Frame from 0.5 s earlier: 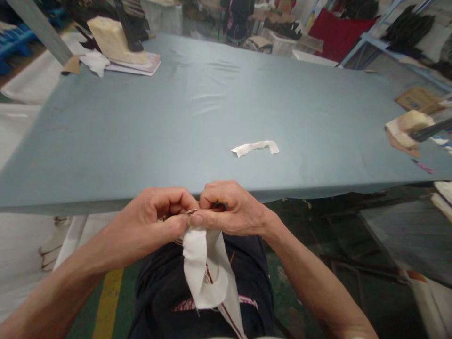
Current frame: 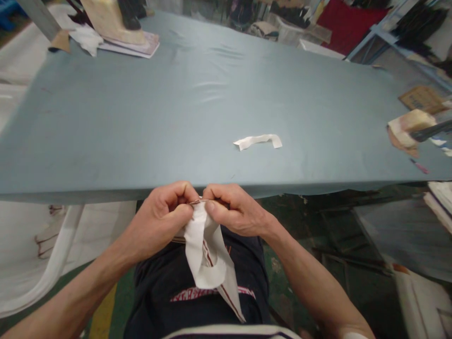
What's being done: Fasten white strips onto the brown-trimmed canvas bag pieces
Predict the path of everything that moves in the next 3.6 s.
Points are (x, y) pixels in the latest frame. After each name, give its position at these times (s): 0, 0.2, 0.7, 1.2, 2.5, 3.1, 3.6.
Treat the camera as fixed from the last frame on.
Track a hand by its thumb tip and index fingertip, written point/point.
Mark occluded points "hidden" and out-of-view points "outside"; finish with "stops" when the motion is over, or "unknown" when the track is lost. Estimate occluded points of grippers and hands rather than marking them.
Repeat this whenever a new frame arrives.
brown-trimmed canvas bag piece: (215, 247) (217, 244) (217, 244) (218, 241) (212, 247) (171, 228) (177, 223)
white fabric strip: (198, 252) (200, 249) (202, 246) (206, 249) (197, 266) (185, 211) (183, 200)
left hand: (194, 212)/(192, 214) (197, 211)/(196, 216) (186, 211)/(204, 212) (190, 211)/(204, 209) (212, 224)/(162, 232) (172, 187)/(145, 218) (166, 178)/(149, 208)
right hand: (203, 208)/(214, 214) (203, 210)/(211, 211) (197, 211)/(212, 211) (206, 211)/(214, 213) (192, 212)/(206, 215) (205, 217)/(201, 217) (204, 206)/(200, 209)

